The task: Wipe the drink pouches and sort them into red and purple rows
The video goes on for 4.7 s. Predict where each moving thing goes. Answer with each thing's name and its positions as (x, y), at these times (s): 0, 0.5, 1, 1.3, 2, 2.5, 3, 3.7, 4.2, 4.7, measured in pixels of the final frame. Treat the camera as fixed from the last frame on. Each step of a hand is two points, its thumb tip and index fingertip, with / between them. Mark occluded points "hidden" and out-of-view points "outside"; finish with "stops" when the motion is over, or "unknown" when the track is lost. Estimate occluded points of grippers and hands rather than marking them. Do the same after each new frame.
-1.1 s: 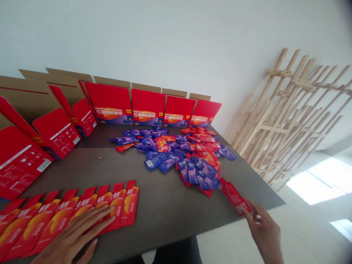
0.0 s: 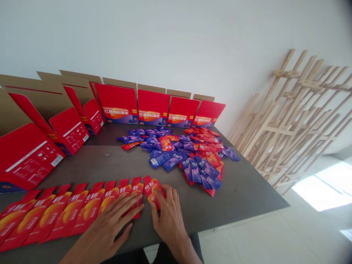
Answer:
red drink pouch: (153, 191) (148, 192) (149, 194) stops
red drink pouch: hidden hidden hidden hidden (223, 151) (168, 190) (160, 186) (160, 193) stops
right hand: (154, 204)/(153, 191) (149, 204)/(151, 184) (155, 194)/(157, 180) (226, 159)/(223, 158) (222, 150)/(224, 151) (171, 189)/(173, 181) (164, 189)/(165, 181) (164, 145)/(171, 142) (167, 136)/(165, 135) (163, 148)/(163, 145)

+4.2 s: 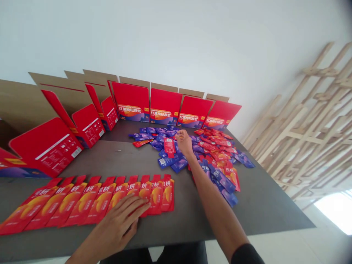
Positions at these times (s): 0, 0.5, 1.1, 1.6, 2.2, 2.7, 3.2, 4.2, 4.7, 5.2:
red drink pouch: (169, 147) (170, 141) (195, 184) (180, 192) (176, 194) stops
red drink pouch: hidden hidden hidden hidden hidden hidden hidden (191, 196) (187, 192) (185, 192)
left hand: (134, 216)/(151, 204) (134, 216)/(151, 205) (135, 218)/(150, 206) (132, 219)/(152, 211) (133, 218)/(152, 211) (133, 219)/(152, 210) (130, 220)/(150, 212) (133, 220)/(151, 211) (160, 215)/(173, 206) (160, 212)/(175, 204)
right hand: (177, 136)/(175, 135) (172, 148)/(172, 144) (192, 167)/(193, 167) (183, 183)/(181, 173) (208, 183)/(205, 178) (236, 166)/(236, 163) unknown

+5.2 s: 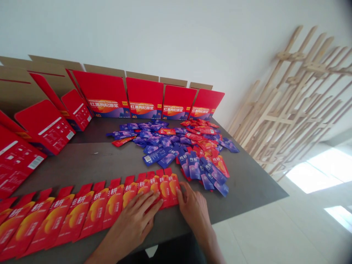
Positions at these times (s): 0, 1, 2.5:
red drink pouch: hidden (202, 133) (2, 221)
left hand: (150, 213)/(165, 201) (148, 212)/(163, 201) (14, 227)/outside
right hand: (180, 191)/(179, 184) (203, 132)/(205, 136) (191, 152)/(190, 155)

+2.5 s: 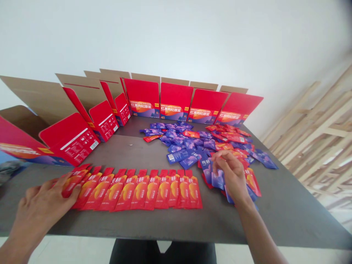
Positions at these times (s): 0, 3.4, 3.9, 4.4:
red drink pouch: (75, 180) (68, 185) stops
red drink pouch: hidden hidden (232, 135) (212, 145)
right hand: (217, 157)/(215, 159) (242, 141)/(238, 138) (231, 140)/(231, 136) (218, 143)/(213, 145)

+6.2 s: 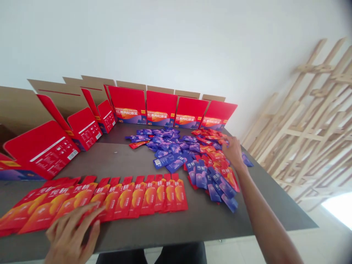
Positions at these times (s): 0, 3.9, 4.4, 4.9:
red drink pouch: (77, 201) (69, 206) stops
red drink pouch: (222, 142) (83, 198) stops
red drink pouch: hidden (215, 135) (204, 144) (145, 219)
right hand: (224, 144)/(220, 141) (214, 142)/(216, 138) (207, 147)/(203, 143) (152, 259)/(141, 219)

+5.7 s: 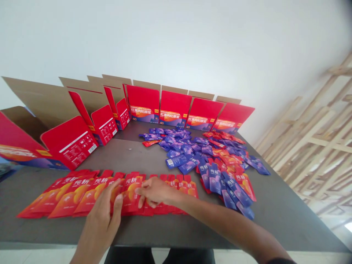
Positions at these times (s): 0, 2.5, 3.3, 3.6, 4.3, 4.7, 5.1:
red drink pouch: (131, 194) (126, 185) stops
red drink pouch: hidden hidden hidden hidden (236, 158) (237, 155) (193, 162)
left hand: (120, 196)/(119, 182) (138, 214)/(138, 193) (136, 212)/(138, 195) (134, 212)/(137, 196) (130, 211)/(136, 195) (131, 211)/(138, 196) (134, 211)/(142, 200)

